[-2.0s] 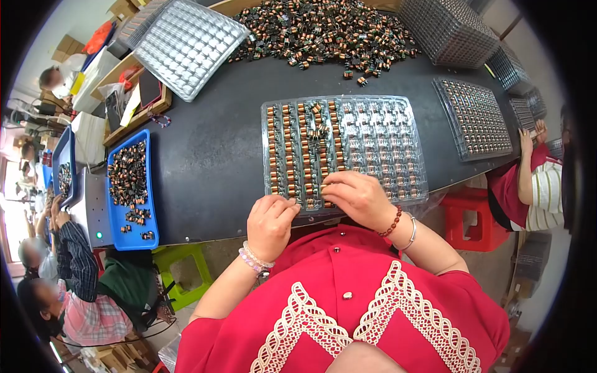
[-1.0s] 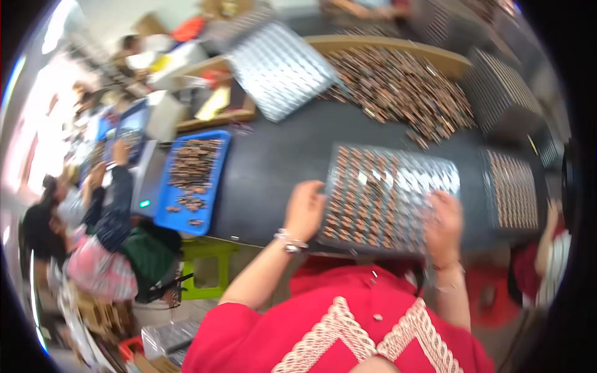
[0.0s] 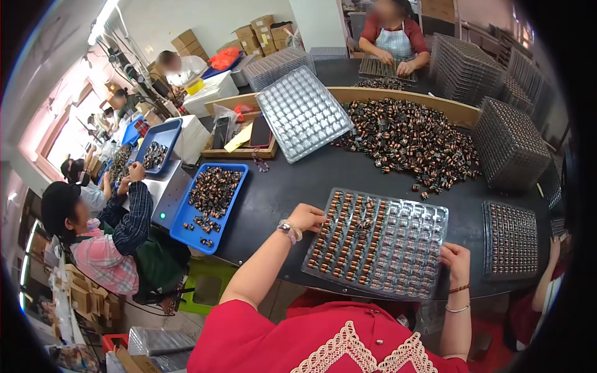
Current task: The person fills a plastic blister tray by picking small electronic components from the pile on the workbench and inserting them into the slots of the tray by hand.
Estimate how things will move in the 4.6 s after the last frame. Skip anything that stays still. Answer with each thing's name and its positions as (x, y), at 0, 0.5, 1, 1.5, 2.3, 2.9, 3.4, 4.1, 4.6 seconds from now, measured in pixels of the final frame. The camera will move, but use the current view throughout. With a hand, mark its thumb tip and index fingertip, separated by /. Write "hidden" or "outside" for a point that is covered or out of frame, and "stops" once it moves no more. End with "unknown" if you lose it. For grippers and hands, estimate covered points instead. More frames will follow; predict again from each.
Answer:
small copper coil component: hidden hidden hidden (358, 183) (372, 191) (372, 191) (363, 185) (386, 207) (384, 204)
small copper coil component: hidden hidden hidden hidden (439, 221) (442, 226) (443, 229) (437, 236) (439, 233)
left hand: (327, 217)/(326, 216) (317, 211)/(314, 202) (361, 201)/(358, 199) (358, 187)/(357, 178) (366, 192)/(367, 188) (367, 191)/(366, 188) (355, 185)/(353, 181) (379, 207)/(379, 204) (380, 206)/(378, 203)
right hand: (442, 248)/(441, 245) (433, 240)/(437, 229) (356, 226)/(354, 215) (359, 234)/(355, 219) (445, 223)/(444, 214) (448, 227)/(447, 220) (444, 230)/(443, 224) (439, 234)/(439, 231) (440, 235)/(440, 231)

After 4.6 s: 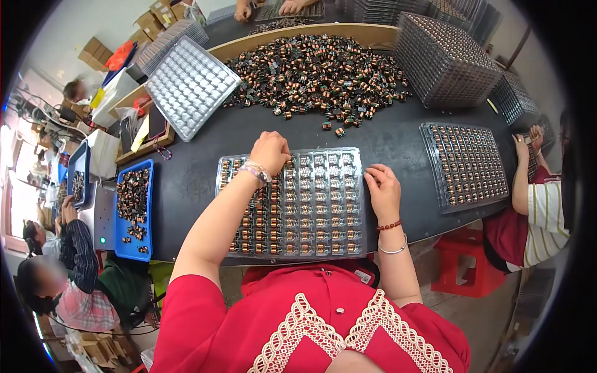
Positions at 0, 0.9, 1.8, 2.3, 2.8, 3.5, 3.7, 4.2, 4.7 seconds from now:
small copper coil component: (368, 173) (348, 155) (344, 160) stops
small copper coil component: hidden (261, 188) (307, 161) (306, 159) (305, 159) (305, 159) (305, 159) (299, 162) (299, 162)
small copper coil component: hidden hidden (344, 133) (332, 161) (333, 159) (333, 163) (333, 161) (338, 156) (327, 164)
left hand: (286, 158)/(282, 156) (260, 192)/(261, 185) (303, 161)/(303, 155) (302, 162)/(302, 159) (301, 163)/(307, 154) (302, 161)/(305, 153) (302, 162)/(305, 158) (256, 168)/(259, 160) (255, 209)/(258, 197)
right hand: (368, 175)/(369, 170) (348, 160)/(347, 151) (338, 133)/(340, 128) (333, 159)/(331, 152) (333, 159)/(329, 151) (332, 163)/(332, 157) (333, 160)/(334, 156) (335, 162)/(333, 157) (327, 129)/(320, 123)

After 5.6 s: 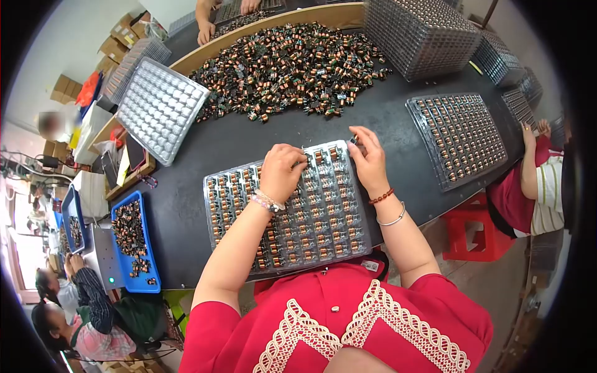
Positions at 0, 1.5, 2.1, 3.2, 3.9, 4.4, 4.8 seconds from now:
small copper coil component: (306, 159) (318, 156) (318, 156) hidden hidden hidden hidden
small copper coil component: (354, 141) (338, 161) stops
small copper coil component: hidden (278, 135) (282, 141) (252, 116) (257, 126) (284, 162) (292, 168)
small copper coil component: hidden hidden hidden (340, 116) (344, 129) (351, 134) (358, 136)
small copper coil component: hidden hidden hidden (334, 122) (336, 132) (342, 136) (342, 136)
left hand: (304, 164)/(301, 160) (278, 137)/(273, 131) (276, 143)/(275, 140) (254, 122)/(248, 119) (255, 128)/(258, 116) (278, 163)/(279, 155) (292, 176)/(289, 170)
right hand: (347, 145)/(350, 131) (341, 170)/(338, 163) (348, 170)/(344, 166) (342, 122)/(342, 112) (342, 135)/(344, 126) (356, 137)/(353, 132) (355, 141)/(356, 133)

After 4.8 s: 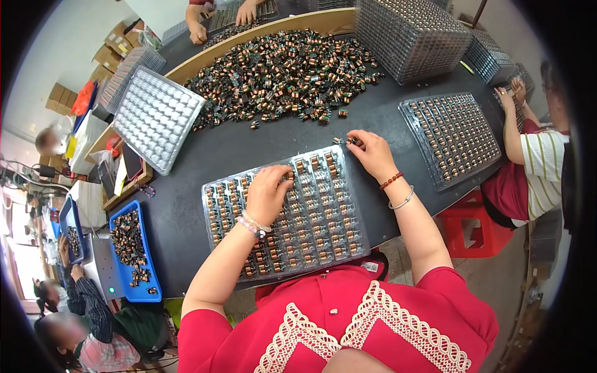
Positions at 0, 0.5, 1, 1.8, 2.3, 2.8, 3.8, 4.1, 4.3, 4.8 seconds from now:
small copper coil component: (353, 141) (352, 144) (352, 144) (352, 142) (345, 144) (317, 169) hidden hidden hidden hidden
small copper coil component: (255, 124) (255, 124) (255, 124) (255, 124) (255, 123) (265, 130) hidden hidden hidden hidden
left hand: (289, 182)/(287, 176) (289, 184)/(286, 177) (288, 184)/(287, 179) (289, 184)/(285, 177) (253, 128)/(250, 119) (260, 133)/(260, 124) (291, 154)/(290, 141) (288, 116)/(276, 89) (286, 122)/(277, 96) (283, 135)/(275, 115)
right hand: (350, 145)/(350, 138) (354, 147)/(354, 142) (353, 147)/(353, 144) (353, 146)/(353, 143) (349, 148)/(347, 141) (322, 176)/(320, 170) (341, 145)/(336, 137) (344, 143)/(336, 135) (344, 142)/(337, 136) (346, 144)/(344, 136)

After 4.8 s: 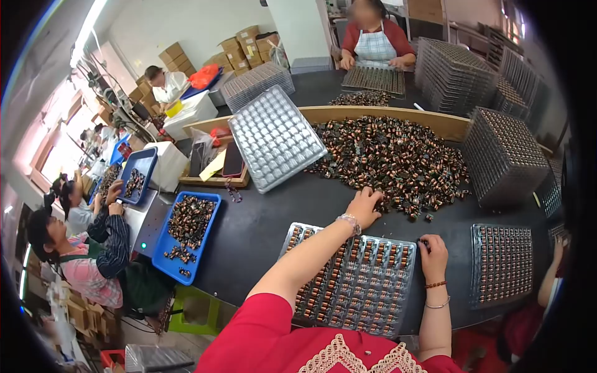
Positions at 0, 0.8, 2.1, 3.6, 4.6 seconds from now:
small copper coil component: (421, 242) (397, 250) (410, 278) hidden hidden
small copper coil component: hidden (369, 223) (362, 245) (351, 264) hidden
small copper coil component: (429, 217) (429, 217) (429, 217) (421, 225) (391, 255)
left hand: (377, 215)/(379, 196) (366, 226)/(369, 216) (360, 239)/(361, 235) (350, 268)/(353, 261) (357, 212)/(359, 209)
right hand: (422, 244)/(423, 238) (402, 254)/(400, 244) (412, 280)/(416, 272) (419, 228)/(423, 217) (393, 259)/(394, 255)

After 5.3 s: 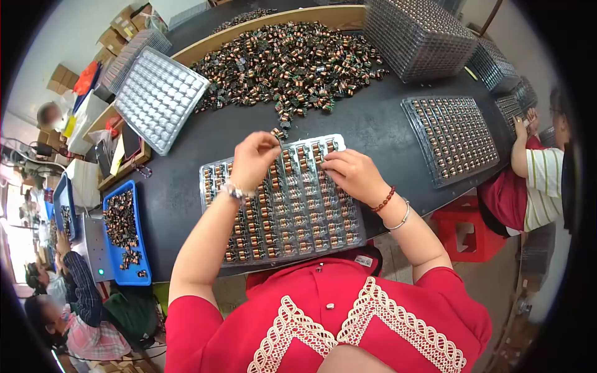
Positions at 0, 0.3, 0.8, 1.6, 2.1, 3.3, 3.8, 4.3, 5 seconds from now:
small copper coil component: (279, 145) (292, 179) hidden hidden hidden hidden hidden hidden hidden
small copper coil component: (277, 133) (277, 133) (277, 133) (294, 162) (306, 176) hidden hidden hidden hidden
small copper coil component: hidden hidden hidden (339, 128) (331, 152) (340, 180) (340, 184) (340, 184) hidden
small copper coil component: hidden hidden hidden (285, 139) hidden (285, 139) (286, 135) (276, 164) (276, 174)
small copper coil component: hidden hidden hidden hidden hidden (331, 106) (331, 106) (331, 110) (321, 165)
left hand: (277, 151)/(274, 144) (291, 183)/(288, 179) (273, 148)/(273, 140) (293, 162)/(291, 159) (307, 172)/(303, 150) (284, 140)/(280, 136) (282, 135)/(280, 129) (273, 168)/(273, 161) (274, 176)/(269, 176)
right hand: (330, 171)/(326, 166) (326, 178)/(324, 172) (328, 177)/(328, 171) (338, 133)/(340, 126) (332, 163)/(329, 153) (345, 188)/(345, 182) (352, 181)/(352, 178) (331, 112)/(334, 106) (323, 170)/(324, 164)

